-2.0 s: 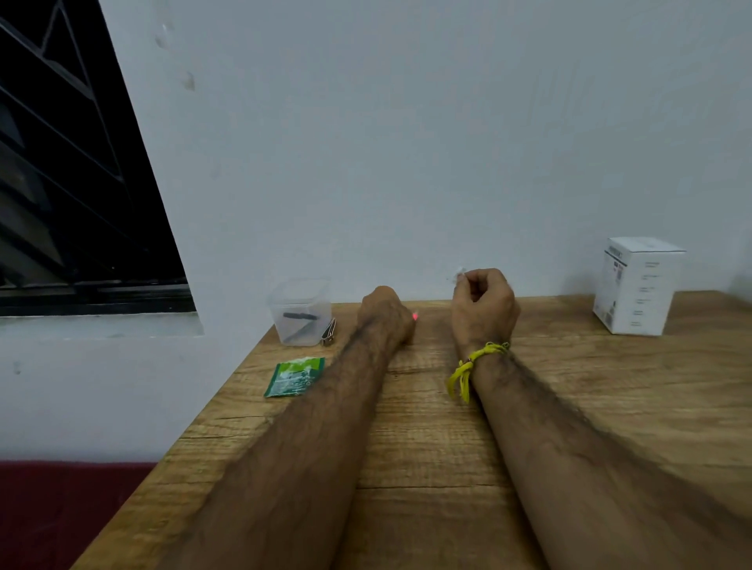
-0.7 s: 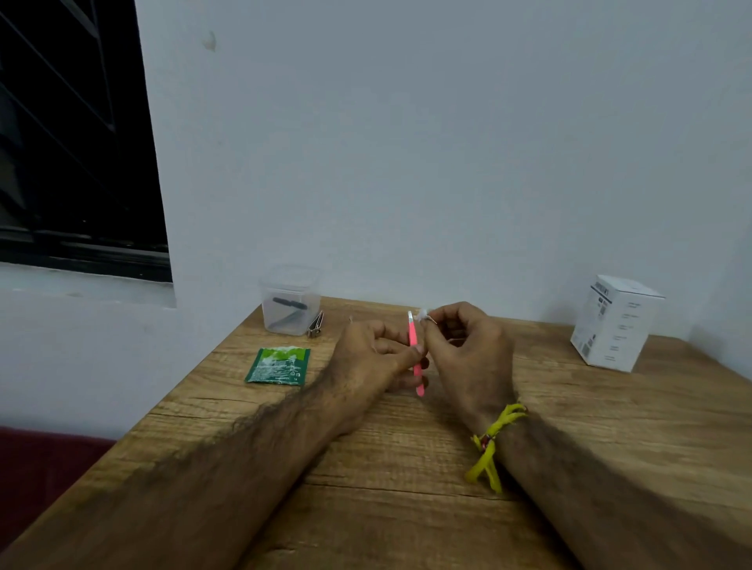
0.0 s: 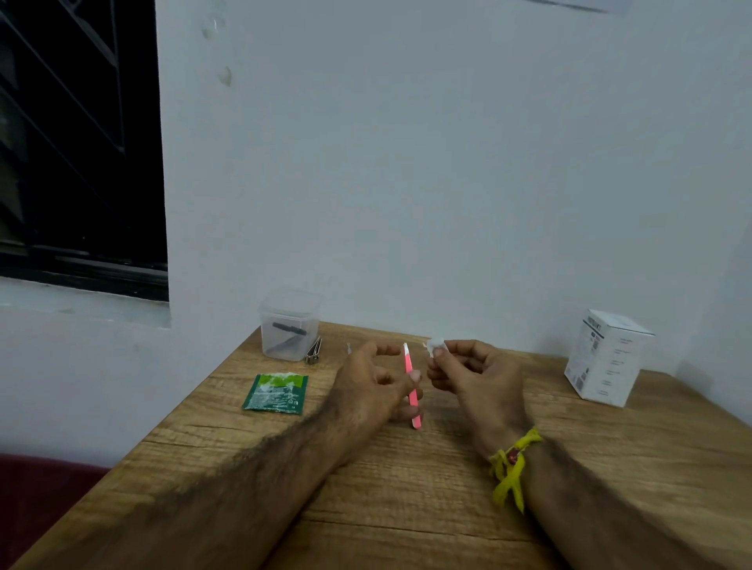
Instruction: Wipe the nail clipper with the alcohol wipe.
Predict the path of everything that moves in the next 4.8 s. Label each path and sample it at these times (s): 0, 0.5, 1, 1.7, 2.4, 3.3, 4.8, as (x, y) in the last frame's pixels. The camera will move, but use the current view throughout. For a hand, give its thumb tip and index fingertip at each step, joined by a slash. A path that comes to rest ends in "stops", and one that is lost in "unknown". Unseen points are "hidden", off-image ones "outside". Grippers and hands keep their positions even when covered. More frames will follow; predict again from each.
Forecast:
small white alcohol wipe: (434, 346) (418, 349) (431, 357) (428, 365) (428, 354) (418, 348) (413, 351)
left hand: (418, 377)/(403, 355) (419, 377)/(413, 373) (414, 378)/(408, 371) (414, 377)/(406, 370) (417, 375)/(411, 367) (422, 376)/(416, 370) (422, 381)/(417, 373)
right hand: (434, 347)/(436, 348) (423, 347)/(421, 356) (430, 355)/(433, 356) (434, 364)/(426, 353) (430, 353)/(432, 349) (419, 348)/(421, 343) (420, 353)/(416, 352)

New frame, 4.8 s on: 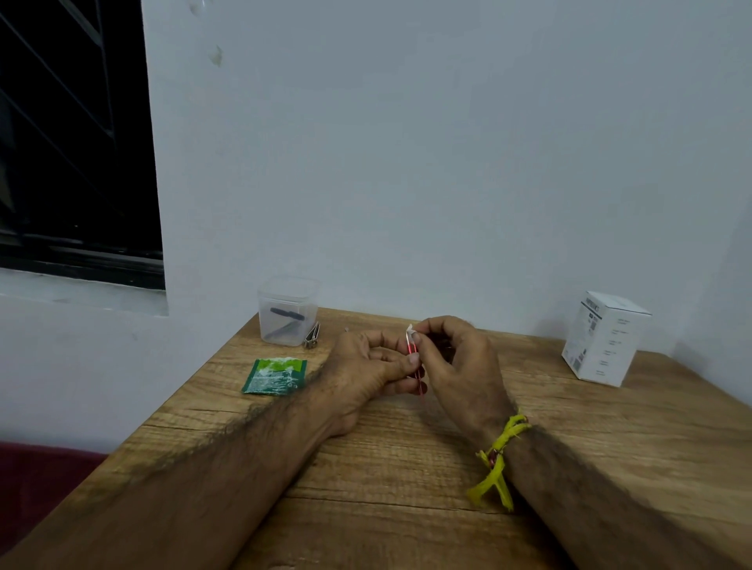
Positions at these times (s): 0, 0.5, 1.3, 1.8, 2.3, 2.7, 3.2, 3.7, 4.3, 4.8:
pink tweezers: (416, 365) (414, 370) (416, 363) (413, 366) (414, 363) (411, 358) (416, 363) (415, 363) (409, 357) (406, 354)
small white alcohol wipe: (411, 334) (410, 337) (416, 341) (414, 353) (416, 352) (414, 353) (418, 363) (423, 373) (420, 383) (423, 384)
left hand: (421, 363)/(416, 355) (419, 360)/(414, 352) (412, 353)/(411, 352) (407, 355)/(407, 356) (409, 354)/(409, 352) (407, 350)/(407, 350) (410, 351)/(411, 352) (407, 349)/(409, 349) (403, 346)/(405, 347) (397, 343)/(401, 343)
right hand: (418, 336)/(414, 334) (418, 341)/(413, 339) (415, 345)/(410, 343) (419, 354)/(409, 353) (420, 355)/(415, 351) (418, 358)/(412, 356) (423, 366)/(415, 362) (425, 376)/(419, 372) (426, 387)/(420, 386) (430, 388)/(423, 388)

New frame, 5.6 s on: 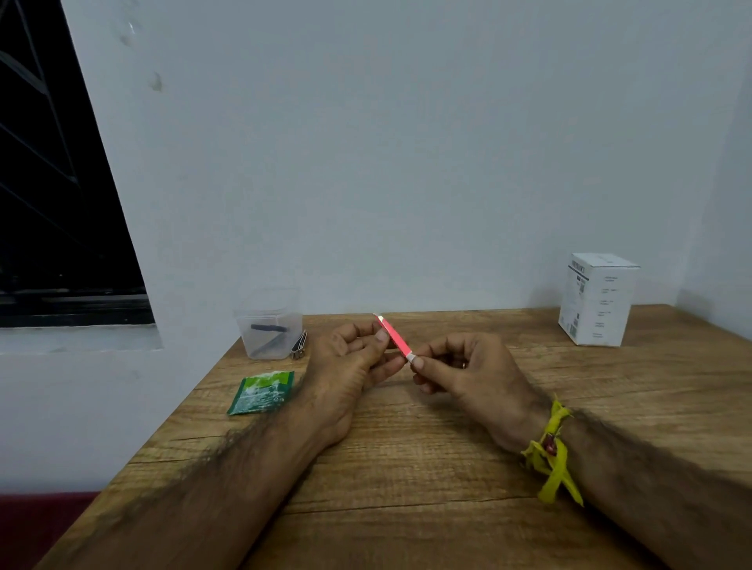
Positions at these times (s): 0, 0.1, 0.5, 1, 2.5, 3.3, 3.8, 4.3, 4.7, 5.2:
pink tweezers: (397, 340) (402, 343) (414, 359) (429, 375) (424, 381) (419, 364) (417, 362) (411, 359) (403, 354) (399, 348)
small white alcohol wipe: (411, 358) (411, 357) (444, 324) (422, 329) (414, 342) (417, 343) (413, 349) (414, 350) (409, 362) (410, 362)
left hand: (388, 332)/(389, 332) (393, 329)/(388, 333) (412, 343)/(412, 339) (423, 359)/(432, 355) (418, 364)/(429, 363) (410, 355)/(420, 351) (405, 351)/(413, 350) (402, 346)/(410, 344) (395, 343)/(404, 342) (388, 337)/(397, 334)
right hand: (415, 361)/(413, 361) (416, 359)/(411, 360) (445, 324)/(444, 324) (427, 338)/(424, 334) (425, 349)/(418, 348) (423, 354)/(416, 349) (421, 357)/(414, 355) (420, 359)/(414, 357) (414, 368)/(410, 367) (416, 369)/(412, 369)

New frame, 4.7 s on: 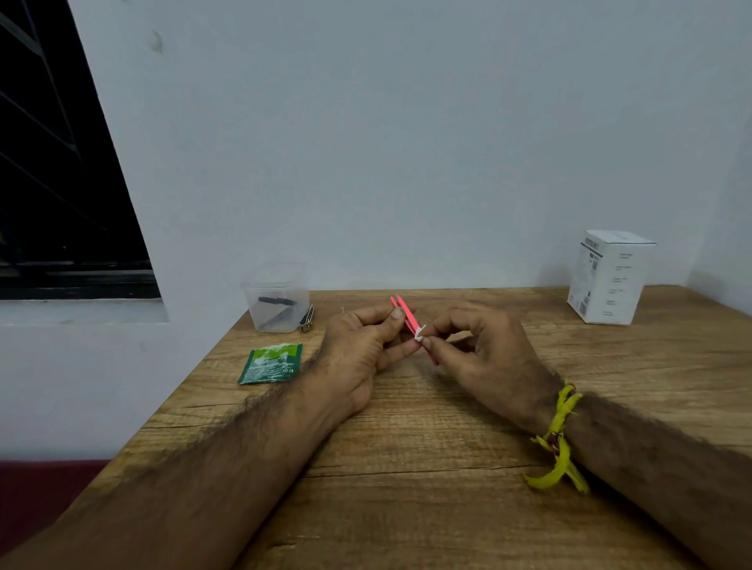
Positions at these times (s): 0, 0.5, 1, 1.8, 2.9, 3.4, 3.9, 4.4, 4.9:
pink tweezers: (414, 328) (409, 322) (406, 319) (407, 319) (428, 339) (427, 339) (428, 340) (435, 332) (427, 329)
small white alcohol wipe: (421, 335) (421, 335) (424, 335) (431, 333) (432, 308) (429, 311) (424, 313) (430, 315) (431, 332)
left hand: (406, 316)/(414, 316) (399, 311)/(407, 308) (396, 309)/(404, 307) (396, 304)/(407, 304) (432, 320)/(436, 319) (433, 319)/(438, 315) (436, 313)/(438, 314) (439, 351)/(441, 328) (439, 337)/(430, 309)
right hand: (425, 341)/(421, 340) (427, 343)/(423, 342) (428, 344)/(424, 341) (437, 335)/(434, 337) (437, 312)/(421, 318) (433, 316)/(417, 321) (435, 315)/(418, 316) (439, 316)/(423, 320) (435, 329)/(430, 336)

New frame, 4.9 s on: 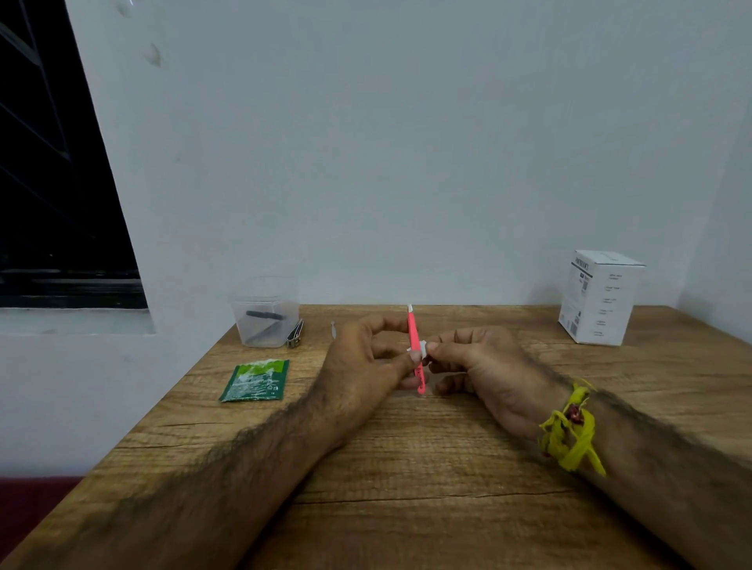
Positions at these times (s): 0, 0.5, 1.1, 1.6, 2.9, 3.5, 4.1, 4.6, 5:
pink tweezers: (416, 348) (414, 347) (417, 348) (427, 366) (425, 363) (416, 354) (411, 368) (404, 367) (398, 362)
small white alcohol wipe: (421, 350) (421, 352) (441, 320) (435, 319) (427, 325) (412, 335) (414, 350) (409, 362) (406, 372)
left hand: (428, 356)/(419, 327) (420, 354)/(412, 318) (417, 350)/(419, 334) (425, 349)/(437, 350) (426, 346)/(435, 343) (415, 344)/(417, 330) (413, 323)/(417, 333) (404, 321)/(409, 326) (395, 316)/(404, 323)
right hand: (425, 348)/(419, 354) (422, 348)/(419, 356) (447, 318)/(442, 319) (440, 316)/(432, 318) (431, 325)/(416, 328) (422, 333)/(408, 341) (414, 343)/(408, 357) (409, 354)/(406, 365) (406, 360)/(406, 373)

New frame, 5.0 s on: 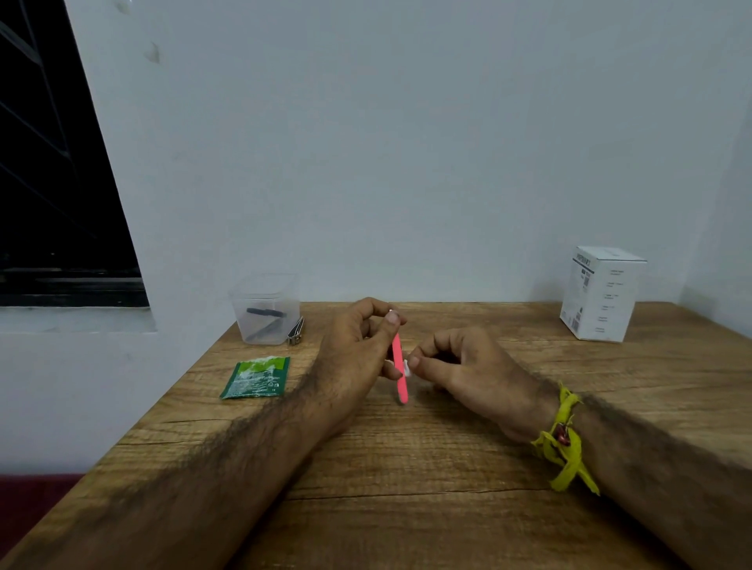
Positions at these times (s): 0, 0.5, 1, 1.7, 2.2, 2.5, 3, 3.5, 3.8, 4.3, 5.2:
pink tweezers: (398, 358) (402, 365) (408, 374) (412, 367) (404, 358) (406, 361) (324, 294) (273, 297) hidden hidden hidden
small white alcohol wipe: (407, 368) (432, 331) (427, 336) (426, 324) (427, 336) (421, 344) (380, 311) (367, 314) (369, 314) stops
left hand: (396, 312)/(404, 319) (393, 315)/(399, 331) (421, 344)/(420, 337) (418, 336)/(415, 331) (399, 345)/(401, 337) (405, 354)/(403, 335) (323, 275)/(318, 266) (280, 269)/(266, 257) (269, 285)/(259, 265) (308, 296)/(310, 278) (298, 283)/(292, 266)
right hand: (407, 356)/(407, 369) (438, 328)/(431, 335) (429, 337)/(424, 339) (427, 328)/(421, 330) (426, 335)/(429, 332) (424, 341)/(426, 342) (377, 309)/(378, 310) (372, 310)/(370, 310) (373, 308)/(373, 308) stops

